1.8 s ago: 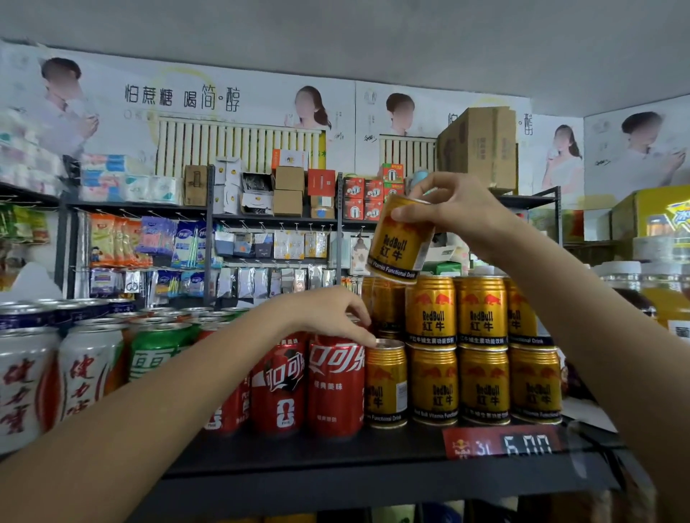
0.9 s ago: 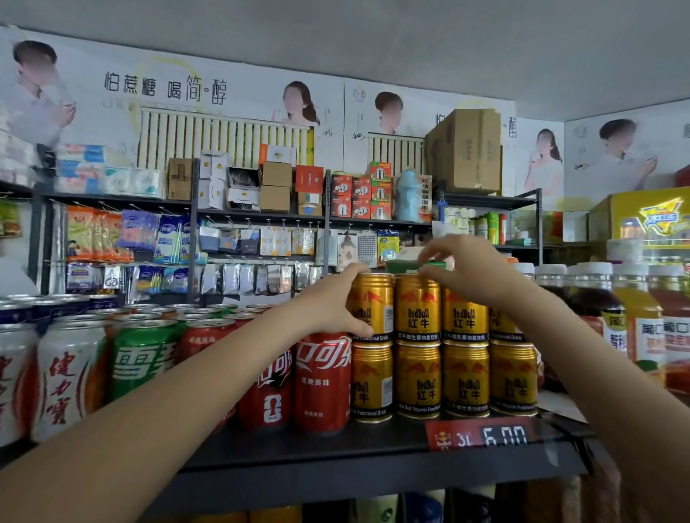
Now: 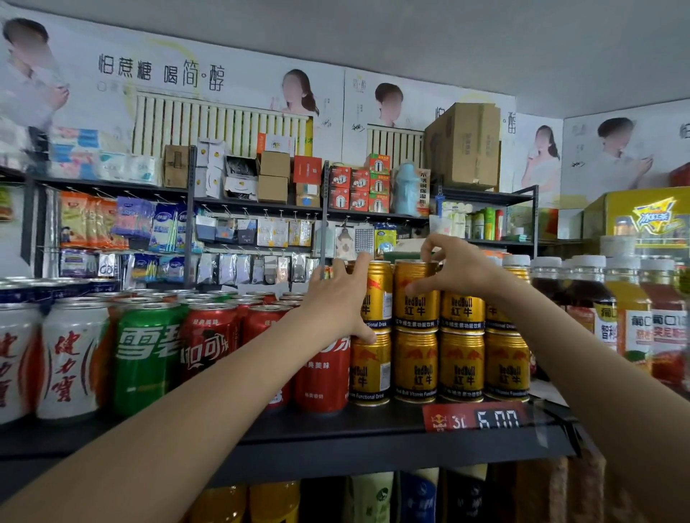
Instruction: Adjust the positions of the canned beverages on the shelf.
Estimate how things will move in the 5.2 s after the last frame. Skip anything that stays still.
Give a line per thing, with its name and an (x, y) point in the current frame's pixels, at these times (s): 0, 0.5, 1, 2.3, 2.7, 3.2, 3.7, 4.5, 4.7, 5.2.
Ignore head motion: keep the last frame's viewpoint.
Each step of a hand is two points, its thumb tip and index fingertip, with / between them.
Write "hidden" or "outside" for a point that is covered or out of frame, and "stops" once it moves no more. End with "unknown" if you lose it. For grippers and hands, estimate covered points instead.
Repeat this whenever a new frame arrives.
gold Red Bull can: (373, 293) (374, 293) (362, 257) (343, 269) (375, 276) (381, 290) (379, 291) stops
gold Red Bull can: (416, 294) (467, 233) (415, 256) (374, 285) hidden hidden hidden hidden hidden hidden
gold Red Bull can: (370, 367) (370, 367) (370, 367) (370, 367) (370, 367) (370, 367) (370, 367) (373, 345) (384, 287) (404, 296)
left hand: (381, 339)/(369, 255) (380, 338)/(374, 252) (382, 252)/(352, 222) (365, 264)/(337, 235) (400, 277)/(374, 244) (376, 268)/(379, 264) (379, 265)/(376, 261) (375, 310)/(375, 310) (383, 251)/(384, 254) (412, 264)/(414, 262)
right hand: (400, 289)/(421, 263) (452, 216)/(477, 189) (400, 245)/(433, 227) (369, 291)/(377, 287) (378, 291)/(381, 243) (391, 288)/(389, 270) (380, 277)/(382, 266) (426, 323)/(418, 324) (415, 323)/(409, 326) (396, 299)/(421, 247)

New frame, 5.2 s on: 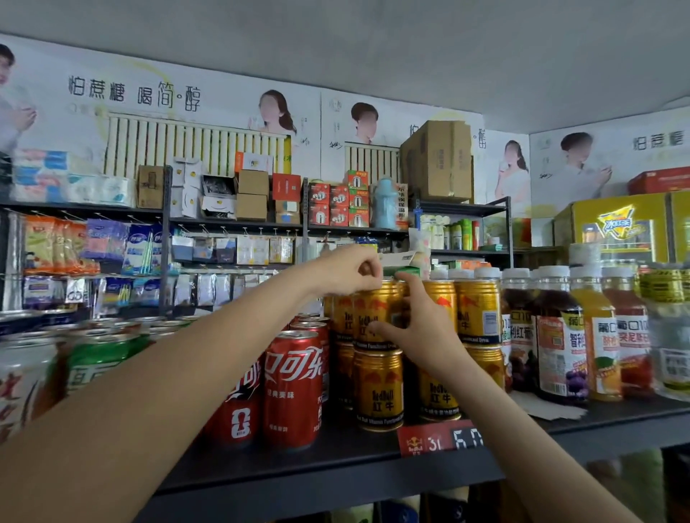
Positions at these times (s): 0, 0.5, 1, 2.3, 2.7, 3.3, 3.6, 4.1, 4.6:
classic red Coca-Cola can: (293, 389) (295, 385) (305, 385) (318, 384) stops
red Coca-Cola can with football print: (234, 399) (234, 399) (234, 399) (237, 388) (242, 385) stops
left hand: (383, 283)/(384, 281) (307, 331)/(317, 327) (324, 355)/(326, 329) (248, 368)/(268, 328) (258, 306)/(265, 304) (257, 323)/(270, 317) (256, 319)/(271, 317) (253, 324)/(259, 324) (257, 323)/(262, 325)
right hand: (368, 319)/(391, 266) (362, 329)/(392, 264) (358, 354)/(401, 280) (281, 369)/(296, 321) (293, 296)/(291, 293) (295, 311)/(293, 309) (302, 306)/(297, 307) (286, 328)/(297, 317) (300, 303)/(296, 303)

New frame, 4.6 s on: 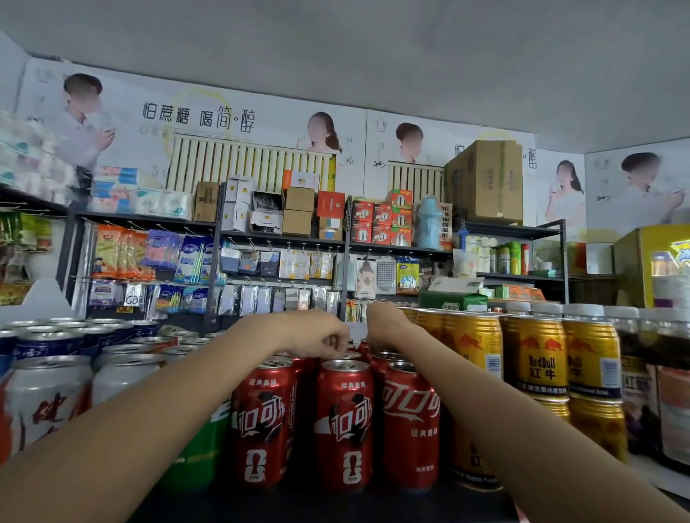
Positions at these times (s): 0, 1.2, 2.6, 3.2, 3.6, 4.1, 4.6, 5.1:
gold Red Bull can: (474, 347) (474, 347) (474, 347) (471, 350) (453, 348) (457, 351) (449, 350) (459, 352)
gold Red Bull can: (551, 424) (551, 424) (551, 424) (551, 424) (551, 424) (547, 436) (541, 441) (536, 445)
classic red Coca-Cola can: (411, 426) (411, 426) (393, 423) (395, 424) (393, 421) (382, 414) stops
left hand: (339, 351)/(343, 353) (333, 352)/(345, 355) (294, 414)/(308, 360) (437, 417)/(428, 340) (434, 389)/(414, 335) (498, 398)/(490, 323) (487, 401)/(474, 332) (513, 396)/(499, 317)
right hand: (377, 331)/(374, 331) (374, 350)/(374, 345) (391, 436)/(393, 361) (481, 425)/(506, 354) (459, 425)/(492, 355) (521, 427)/(549, 347) (514, 418)/(541, 348) (571, 390)/(605, 334)

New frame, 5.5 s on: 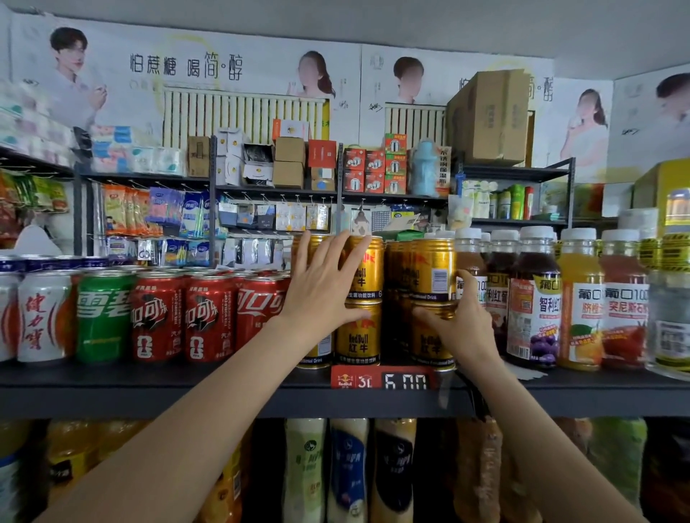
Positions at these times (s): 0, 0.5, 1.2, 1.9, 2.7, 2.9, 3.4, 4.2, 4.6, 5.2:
gold Red Bull can: (317, 347) (317, 347) (317, 347) (317, 347) (317, 347) (317, 347) (314, 336) (309, 333) stops
gold Red Bull can: (358, 335) (358, 334) (376, 343) (371, 333) (362, 334) (359, 333) stops
gold Red Bull can: (433, 271) (408, 271) (406, 268) (412, 268) (408, 267) (408, 269) (406, 269) (411, 260) stops
gold Red Bull can: (432, 335) (407, 335) (389, 334) (407, 333) (406, 332) (408, 332) (406, 334) (396, 346) stops
left hand: (377, 307)/(368, 223) (386, 301)/(371, 221) (447, 283)/(436, 223) (381, 255)/(376, 222) (369, 321)/(371, 283) (375, 331)/(383, 308) (326, 281)/(304, 225) (309, 268)/(312, 228) (330, 255)/(314, 232) (320, 250)/(316, 227)
right hand: (414, 308)/(452, 270) (389, 308)/(427, 266) (425, 306)/(426, 266) (417, 297)/(427, 263) (405, 293)/(431, 268) (403, 292)/(419, 272) (377, 271)/(413, 223) (347, 282)/(364, 224) stops

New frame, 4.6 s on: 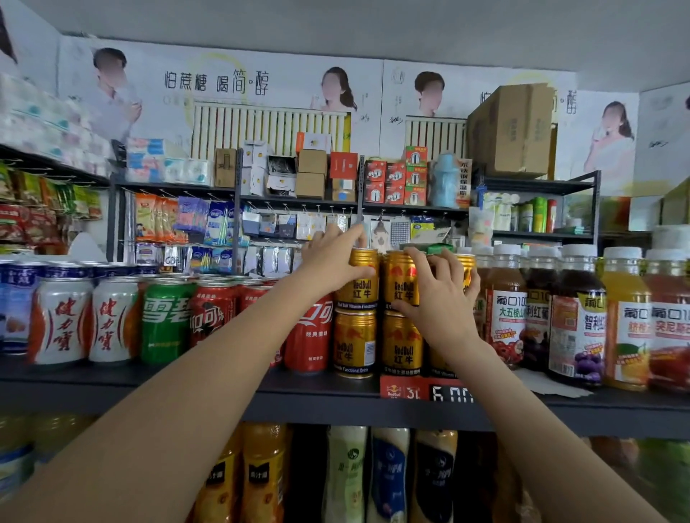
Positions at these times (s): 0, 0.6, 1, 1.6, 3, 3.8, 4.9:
gold Red Bull can: (402, 280) (402, 279) (404, 282) (402, 281) (388, 273) stops
gold Red Bull can: (442, 358) (442, 358) (450, 348) (453, 340) stops
left hand: (377, 268)/(361, 246) (368, 264)/(364, 241) (372, 327)/(350, 255) (301, 299)/(287, 250) (231, 280)/(238, 283) (232, 267)/(242, 274) (251, 272)/(259, 271)
right hand: (393, 294)/(411, 239) (395, 293)/(413, 238) (434, 321)/(466, 293) (361, 296)/(385, 254) (273, 278)/(281, 278) (274, 279)/(278, 278) (277, 271)/(280, 272)

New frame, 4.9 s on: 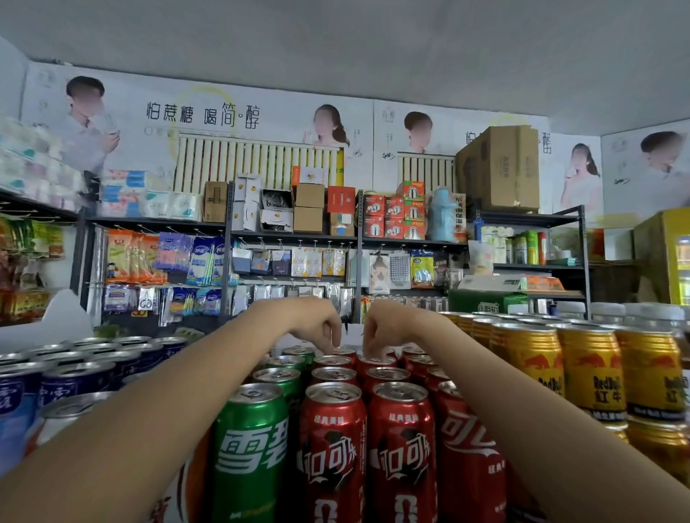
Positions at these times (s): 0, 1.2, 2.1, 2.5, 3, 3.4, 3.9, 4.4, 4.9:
red Coca-Cola can with football print: (402, 453) (402, 453) (405, 458) (401, 457) (402, 456) (402, 456) (402, 456) (414, 462) (408, 459)
white and orange Jianlibao can: (79, 444) (79, 444) (79, 444) (79, 444) (79, 444) (79, 444) (79, 444) (79, 444) (99, 474)
left hand: (331, 350)/(337, 346) (338, 319)/(332, 322) (420, 435)/(420, 382) (397, 440)/(405, 381) (385, 378)/(389, 370) (384, 372)/(384, 373) (401, 359)/(401, 363) (406, 436)/(415, 377) (125, 447)/(145, 388)
right hand: (366, 346)/(366, 345) (374, 322)/(364, 320) (445, 436)/(421, 386) (475, 439)/(435, 355) (426, 372)/(428, 365) (429, 359)/(425, 354) (422, 365)/(422, 361) (437, 382)/(430, 366) (168, 461)/(199, 367)

